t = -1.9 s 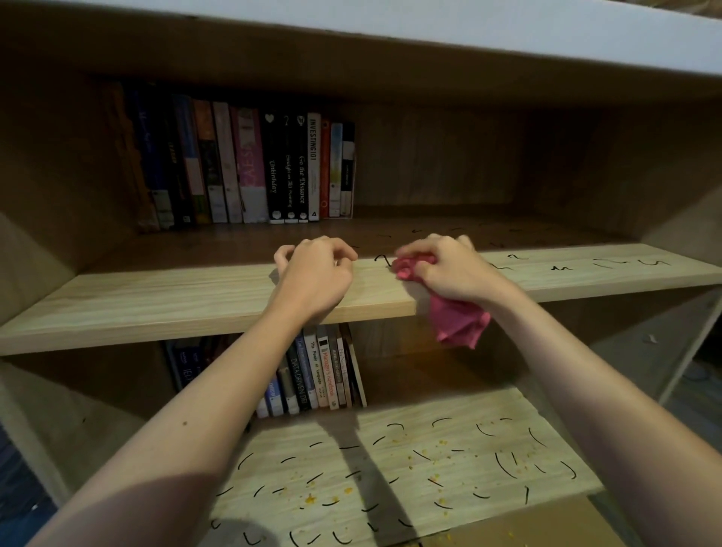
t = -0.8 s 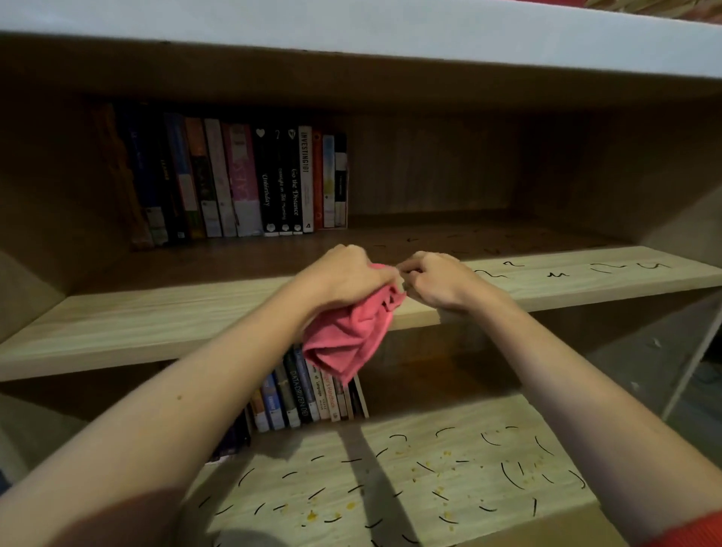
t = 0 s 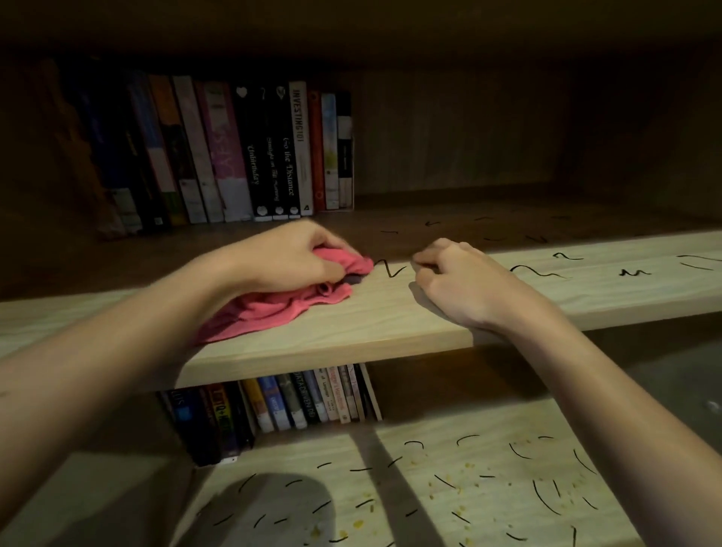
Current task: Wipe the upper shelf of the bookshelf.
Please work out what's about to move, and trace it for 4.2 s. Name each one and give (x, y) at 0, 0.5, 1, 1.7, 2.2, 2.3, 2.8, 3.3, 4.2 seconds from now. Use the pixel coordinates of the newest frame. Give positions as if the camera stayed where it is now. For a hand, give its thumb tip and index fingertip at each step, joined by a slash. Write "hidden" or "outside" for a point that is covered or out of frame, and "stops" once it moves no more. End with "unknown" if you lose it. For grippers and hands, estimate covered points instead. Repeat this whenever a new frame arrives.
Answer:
pink cleaning cloth: (288, 302) (317, 283) (299, 291) (301, 295) (298, 282) (331, 279) (336, 287) (279, 321) (266, 282)
left hand: (350, 271)/(374, 262) (360, 256)/(389, 250) (348, 269)/(392, 266) (344, 281)/(400, 283) (355, 264)/(387, 263) (376, 254)/(404, 253) (381, 265)/(409, 261) (319, 302)/(375, 298) (303, 265)/(311, 267)
right hand: (416, 263)/(406, 256) (414, 266)/(409, 265) (416, 266)/(408, 253) (414, 267)/(409, 255) (417, 264)/(409, 252) (416, 266)/(409, 253) (416, 264)/(409, 253) (416, 263)/(408, 259) (351, 260)/(370, 247)

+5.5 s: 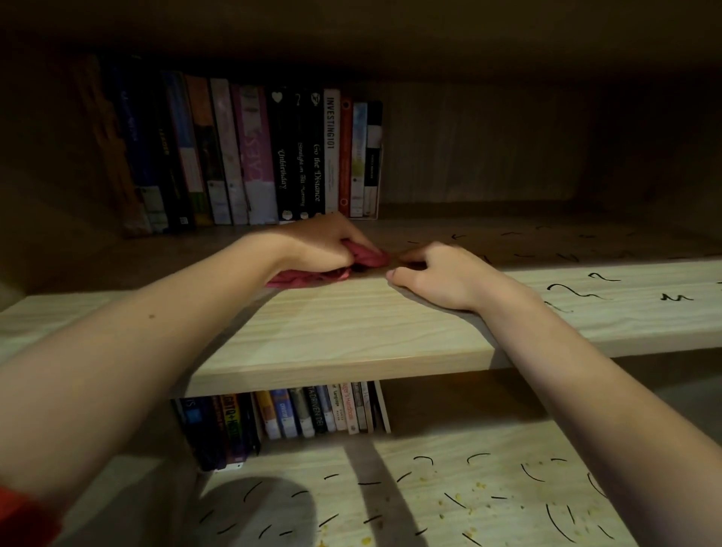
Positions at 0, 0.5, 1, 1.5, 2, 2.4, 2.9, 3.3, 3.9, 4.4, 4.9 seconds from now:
pink cleaning cloth: (327, 273) (290, 269) (318, 265) (335, 272) (308, 263) (299, 314) (290, 331) (336, 330) (330, 317) (373, 314) (449, 314)
left hand: (345, 259)/(391, 257) (327, 255)/(370, 251) (345, 250)/(379, 248) (361, 258)/(410, 259) (337, 247)/(367, 246) (308, 292)/(367, 286) (308, 307)/(367, 299) (352, 303)/(400, 293) (404, 275)/(425, 269) (473, 279)/(497, 276) (502, 288)/(531, 277)
right hand: (379, 269)/(397, 263) (383, 268)/(399, 265) (380, 268)/(398, 269) (380, 270)/(402, 273) (382, 268)/(409, 268) (405, 252)/(403, 233) (455, 272)/(435, 283) (449, 278)/(429, 277) (547, 275)/(518, 257) (566, 332)/(534, 254) (578, 337)/(535, 264)

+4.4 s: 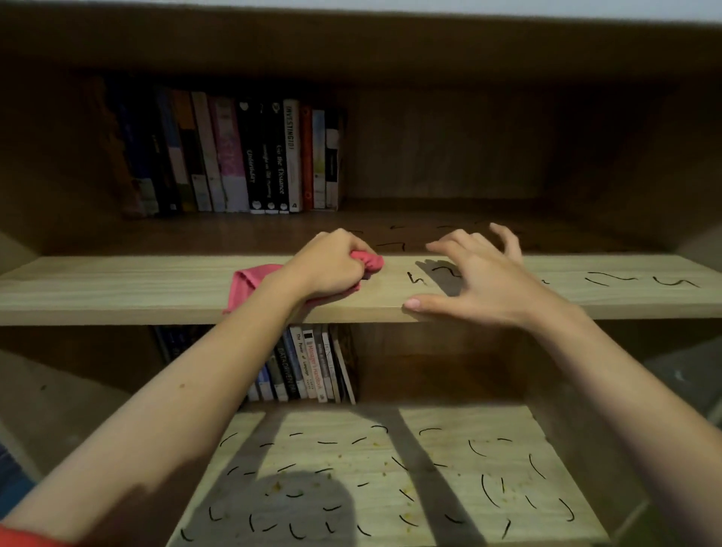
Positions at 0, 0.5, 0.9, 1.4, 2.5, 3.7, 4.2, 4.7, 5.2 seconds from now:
pink cleaning cloth: (276, 280) (345, 285) (370, 287) (357, 288) (362, 289) (338, 306) (372, 279) (401, 275) (415, 277)
left hand: (357, 257)/(386, 257) (384, 266)/(416, 260) (389, 269)/(429, 271) (376, 274)/(418, 275) (383, 277)/(429, 282) (356, 287)/(401, 290) (395, 260)/(424, 255) (423, 257)/(457, 257) (432, 268)/(474, 272)
right hand: (399, 296)/(420, 241) (409, 301)/(427, 250) (410, 298)/(435, 253) (409, 300)/(434, 253) (418, 303)/(434, 251) (435, 315)/(446, 254) (445, 315)/(456, 252) (447, 315)/(459, 247) (447, 315)/(461, 249)

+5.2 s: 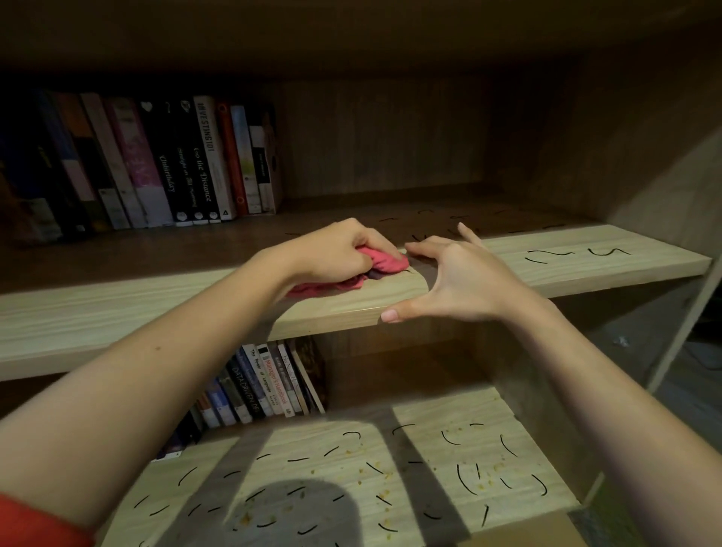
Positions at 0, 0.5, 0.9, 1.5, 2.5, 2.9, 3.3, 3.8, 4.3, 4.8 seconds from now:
pink cleaning cloth: (353, 277) (348, 281) (345, 286) (349, 285) (357, 305) (374, 299) (387, 275) (373, 272) (360, 269) (350, 261)
left hand: (370, 265)/(414, 264) (360, 267)/(404, 266) (364, 273)/(410, 274) (366, 271)/(411, 268) (272, 250)/(280, 241) (281, 248)/(285, 239) (284, 237)/(295, 245) (286, 245)/(298, 247) (241, 243)/(276, 244) (265, 238)/(266, 229)
right hand: (384, 316)/(399, 242) (385, 316)/(400, 243) (385, 317)/(401, 242) (383, 316)/(400, 243) (357, 267)/(348, 267) (345, 259)/(358, 230) (345, 243)/(356, 244) (331, 238)/(317, 238) (319, 234)/(300, 239) (315, 230)/(300, 233)

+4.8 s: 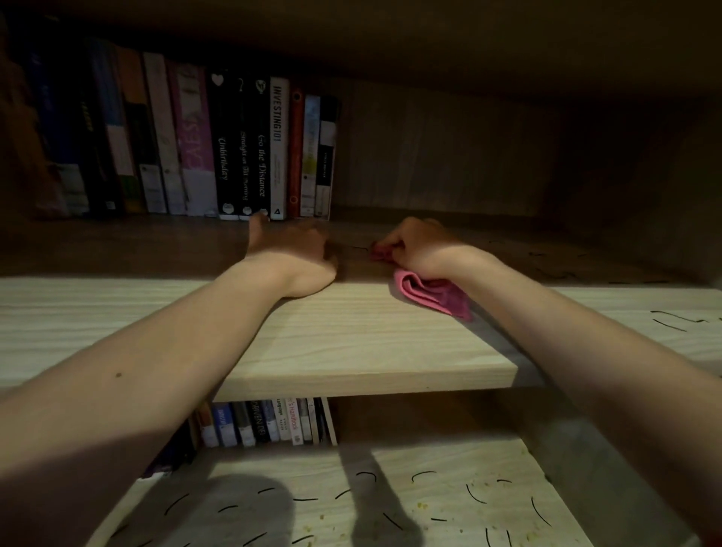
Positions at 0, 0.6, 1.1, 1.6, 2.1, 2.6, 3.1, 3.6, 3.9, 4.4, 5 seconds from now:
pink cleaning cloth: (426, 289) (399, 274) (408, 267) (400, 272) (399, 275) (456, 273) (435, 268) (455, 264) (439, 270) (372, 292) (495, 386)
left hand: (336, 250)/(332, 238) (354, 253)/(335, 247) (351, 254)/(330, 247) (355, 254)/(336, 247) (353, 249)/(334, 250) (406, 246)/(375, 228) (413, 264)/(372, 253) (411, 262)/(374, 243) (387, 241)/(374, 236) (303, 234)/(310, 233) (272, 233)/(317, 225)
right hand: (393, 248)/(369, 249) (368, 238)/(339, 243) (378, 235)/(350, 240) (367, 236)/(337, 242) (366, 239)/(335, 247) (442, 225)/(414, 229) (398, 238)/(391, 241) (421, 235)/(410, 237) (410, 237)/(384, 238) (353, 269)/(305, 277) (429, 329)/(372, 342)

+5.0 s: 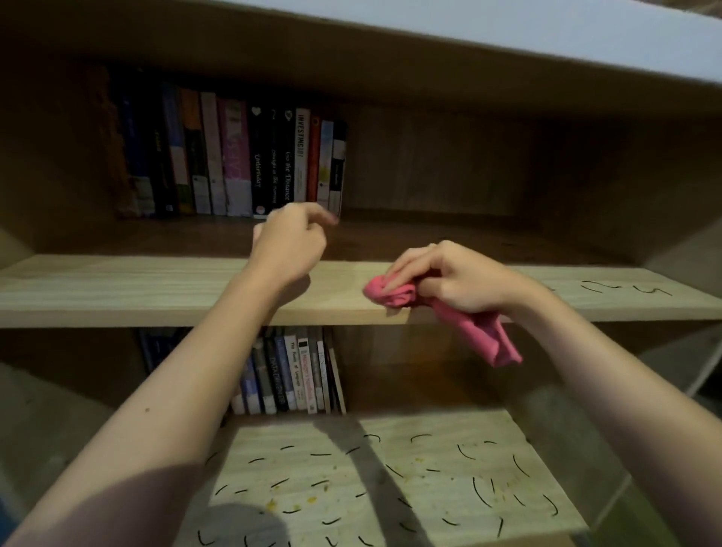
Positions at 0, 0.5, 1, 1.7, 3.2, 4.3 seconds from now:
pink cleaning cloth: (457, 318) (373, 285) (421, 302) (502, 358) (587, 343) (596, 334)
left hand: (310, 222)/(339, 217) (280, 238)/(299, 227) (301, 259)/(317, 244) (399, 275)/(407, 269) (529, 287)/(508, 273) (506, 274)/(507, 274)
right hand: (415, 285)/(377, 292) (342, 256)/(313, 260) (381, 255)/(357, 258) (471, 281)/(449, 276) (560, 268)/(532, 272) (561, 276)/(533, 284)

